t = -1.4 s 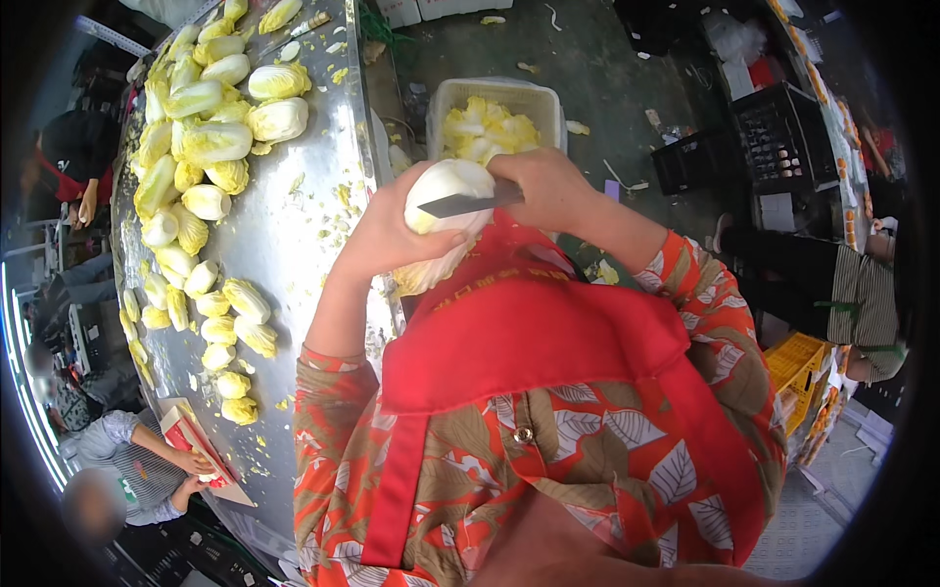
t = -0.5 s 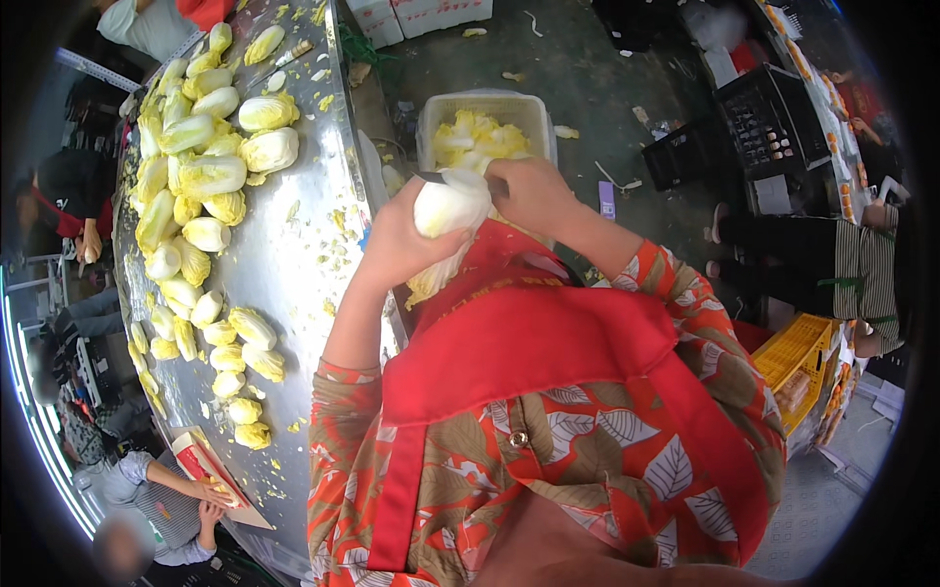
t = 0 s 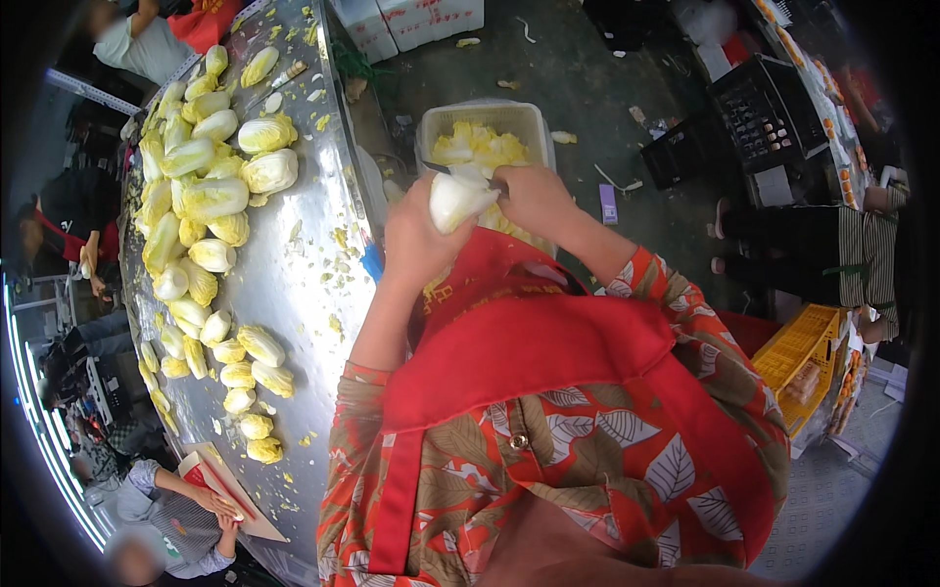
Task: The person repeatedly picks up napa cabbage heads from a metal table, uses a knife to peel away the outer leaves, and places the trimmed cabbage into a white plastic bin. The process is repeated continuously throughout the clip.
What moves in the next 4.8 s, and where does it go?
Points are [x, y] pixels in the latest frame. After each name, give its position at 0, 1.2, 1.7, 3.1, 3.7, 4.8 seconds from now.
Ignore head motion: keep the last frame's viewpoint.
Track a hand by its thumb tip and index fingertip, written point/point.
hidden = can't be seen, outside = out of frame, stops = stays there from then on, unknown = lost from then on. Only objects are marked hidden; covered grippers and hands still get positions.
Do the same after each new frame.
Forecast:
kitchen knife: [467, 176] [489, 122] [557, 101] [507, 190] [521, 134] [538, 98]
napa cabbage head: [458, 205] [443, 216] [404, 212] [460, 201] [460, 211] [481, 182]
left hand: [472, 215]/[441, 179] [401, 181]/[431, 180] [392, 196]/[395, 172] [484, 214]/[432, 167] [432, 199]/[438, 176] [469, 171]/[440, 149]
right hand: [503, 197]/[498, 185] [482, 164]/[477, 167] [538, 129]/[539, 119] [497, 216]/[481, 160] [481, 197]/[485, 154] [532, 128]/[537, 101]

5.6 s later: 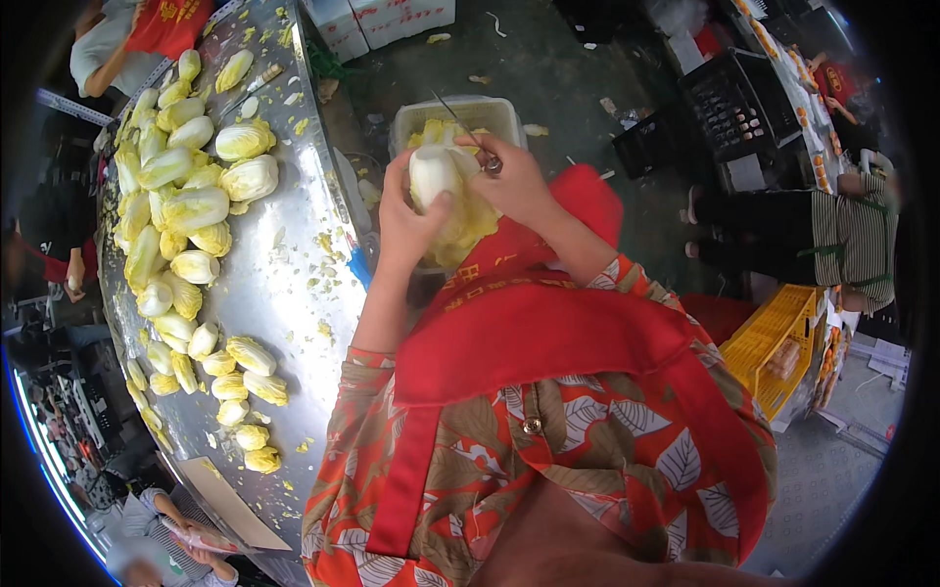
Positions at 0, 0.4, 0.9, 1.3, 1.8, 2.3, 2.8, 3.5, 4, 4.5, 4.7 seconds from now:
kitchen knife: [470, 135] [476, 164] [452, 129] [439, 153] [444, 145] [473, 146] [464, 176] [458, 185] [479, 126] [464, 188] [454, 164]
napa cabbage head: [439, 188] [441, 201] [403, 207] [410, 200] [422, 201] [404, 199] [415, 202] [419, 189] [396, 208] [400, 189] [404, 193]
left hand: [443, 194]/[418, 152] [428, 195]/[422, 159] [385, 179]/[387, 157] [397, 180]/[391, 146] [393, 175]/[387, 159] [403, 194]/[395, 158] [409, 188]/[405, 158] [418, 183]/[404, 153] [365, 186]/[389, 158] [413, 180]/[384, 147] [416, 187]/[386, 144]
right hand: [475, 181]/[463, 143] [461, 186]/[449, 150] [433, 186]/[442, 134] [438, 213]/[427, 169] [445, 189]/[432, 155] [466, 173]/[465, 136] [442, 204]/[427, 160] [436, 204]/[433, 158] [461, 175]/[462, 141] [431, 225]/[429, 175] [441, 232]/[434, 180]

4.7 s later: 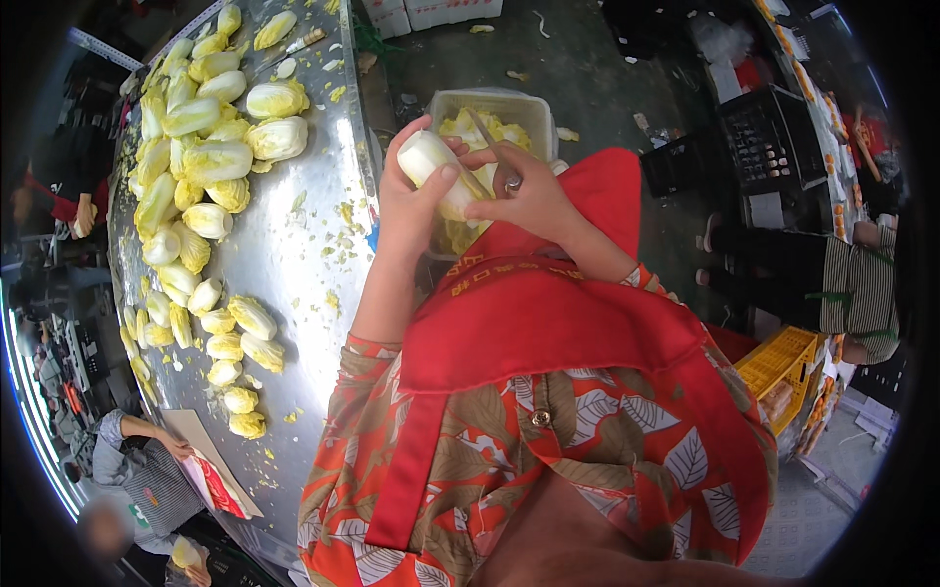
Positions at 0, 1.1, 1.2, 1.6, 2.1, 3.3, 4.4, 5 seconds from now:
kitchen knife: [493, 151] [543, 114] [528, 132] [524, 130] [489, 126] [504, 145] [540, 168] [530, 185]
napa cabbage head: [439, 172] [420, 201] [418, 193] [436, 151] [444, 154] [397, 156] hidden hidden
napa cabbage head: [160, 247] [160, 247] [160, 247] [160, 247] [160, 247] [160, 247] [163, 253] [221, 234]
left hand: [454, 167]/[427, 120] [397, 184]/[407, 150] [394, 165]/[400, 141] [419, 149]/[435, 108] [466, 169]/[443, 132] [410, 132]/[383, 97] [177, 263]/[157, 243] [249, 241]/[217, 225]
right hand: [470, 217]/[470, 164] [512, 151]/[521, 120] [489, 191]/[490, 155] [479, 191]/[465, 153] [473, 172]/[467, 136] [471, 192]/[466, 162] [535, 201]/[529, 182] [521, 205]/[517, 194]

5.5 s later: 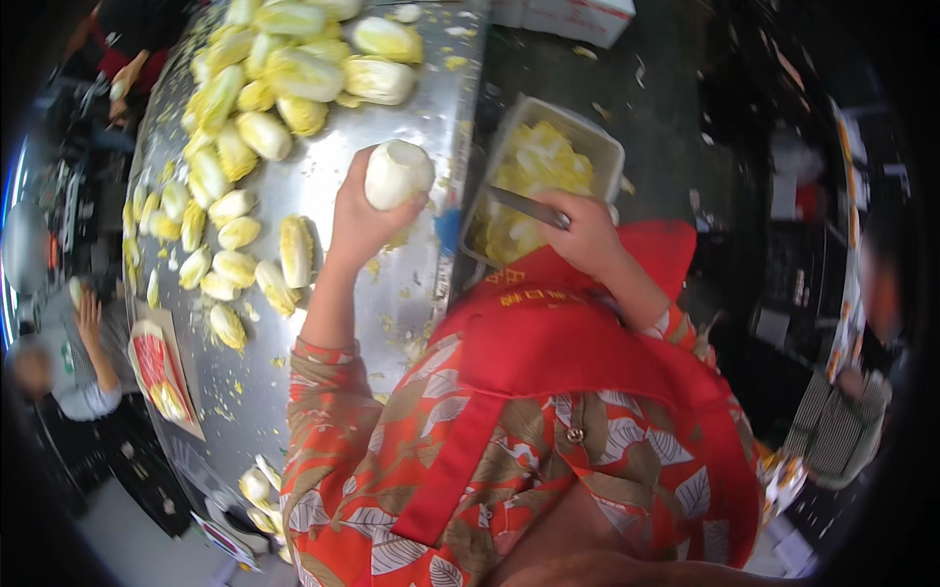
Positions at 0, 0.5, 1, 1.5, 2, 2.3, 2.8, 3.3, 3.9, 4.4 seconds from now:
kitchen knife: [532, 208] [533, 216] [536, 230] [547, 241] [545, 242] [545, 253] [546, 261] [550, 250] [551, 252] [606, 226]
napa cabbage head: [397, 176] [577, 207] [590, 228] [598, 237] [594, 239] [593, 252] [592, 266] [597, 275] [604, 275] [619, 270]
left hand: [424, 196]/[391, 152] [537, 229]/[519, 175] [547, 248]/[533, 193] [552, 255]/[542, 198] [550, 258]/[540, 204] [550, 274]/[545, 224] [551, 286]/[548, 237] [551, 288]/[543, 242] [552, 286]/[547, 234] [565, 276]/[561, 223]
right hand: [540, 220]/[533, 197] [559, 225]/[562, 219] [561, 239]/[572, 237] [568, 249]/[575, 245] [570, 247]/[576, 246] [568, 257]/[569, 255] [571, 274]/[568, 261] [569, 271]/[567, 261] [571, 273]/[566, 263] [592, 248]/[586, 242]

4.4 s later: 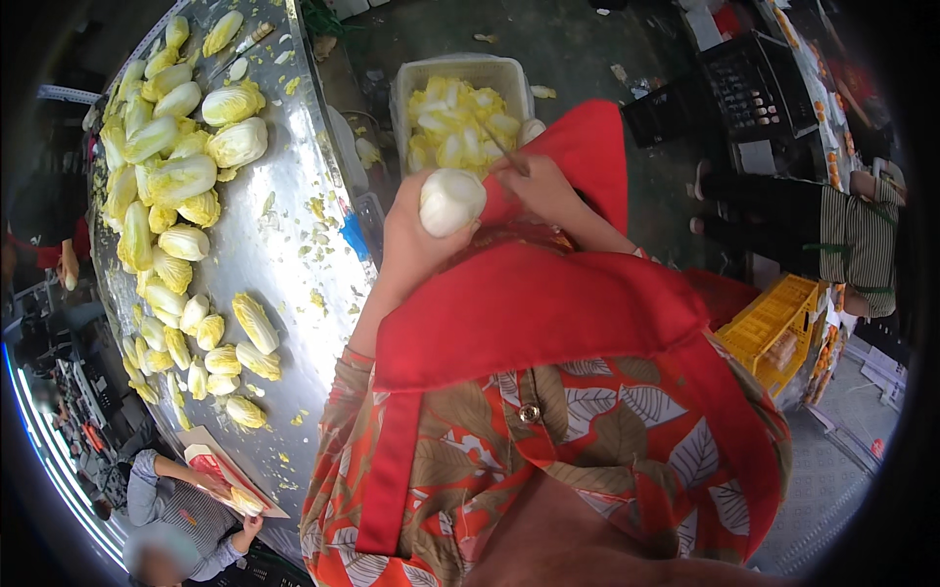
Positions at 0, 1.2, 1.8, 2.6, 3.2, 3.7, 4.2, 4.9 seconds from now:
kitchen knife: [502, 147] [464, 114] [498, 148] [445, 126] [453, 140] [516, 74] [475, 139] [479, 103]
napa cabbage head: [451, 204] [440, 208] [423, 191] [424, 194] [432, 191] [413, 195] [414, 161] [372, 132]
left hand: [473, 220]/[441, 173] [425, 187]/[422, 156] [441, 195]/[398, 142] [416, 184]/[390, 132] [446, 203]/[408, 141] [425, 200]/[389, 136] [365, 127]/[410, 108] [296, 122]/[347, 80]
right hand: [497, 176]/[494, 172] [456, 181]/[444, 157] [486, 164]/[473, 126] [440, 192]/[427, 141] [459, 191]/[437, 148] [498, 124]/[490, 98] [466, 206]/[453, 144] [460, 135]/[444, 126]

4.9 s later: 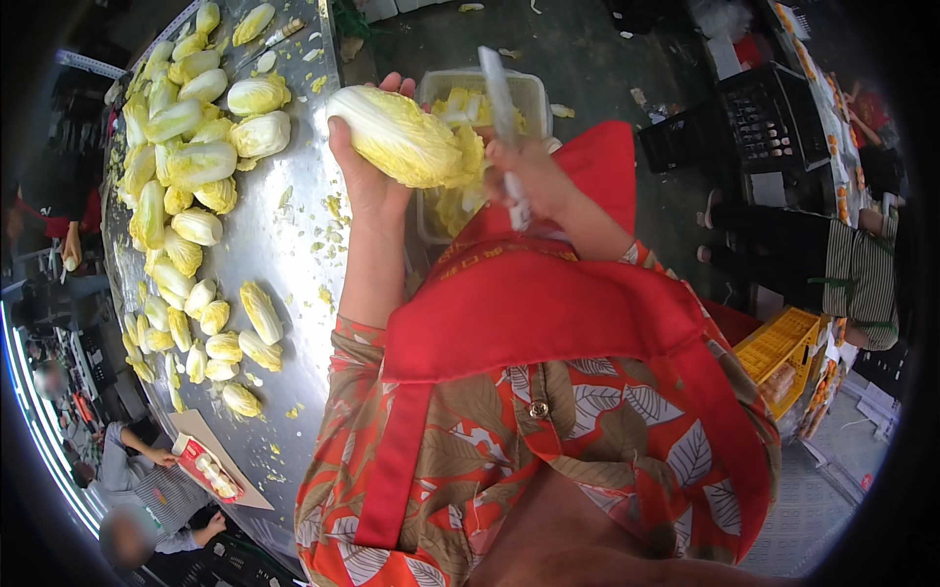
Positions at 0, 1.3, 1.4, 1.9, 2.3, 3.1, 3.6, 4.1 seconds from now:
kitchen knife: [502, 117] [527, 159] [546, 122] [580, 97] [541, 93] [531, 106] [482, 120] [521, 94]
napa cabbage head: [397, 136] [411, 157] [416, 164] [428, 171] [418, 177] [430, 195] [432, 180] [402, 175]
left hand: [324, 118]/[377, 83] [369, 143]/[415, 115] [370, 145]/[416, 121] [385, 134]/[431, 117] [371, 141]/[415, 123] [397, 144]/[438, 123] [435, 149]/[399, 100] [344, 139]/[392, 115]
right hand: [482, 147]/[466, 138] [502, 168]/[488, 151] [513, 160]/[500, 146] [534, 148]/[524, 137] [502, 159]/[499, 131] [505, 128]/[512, 90] [464, 202]/[465, 188] [487, 157]/[491, 116]

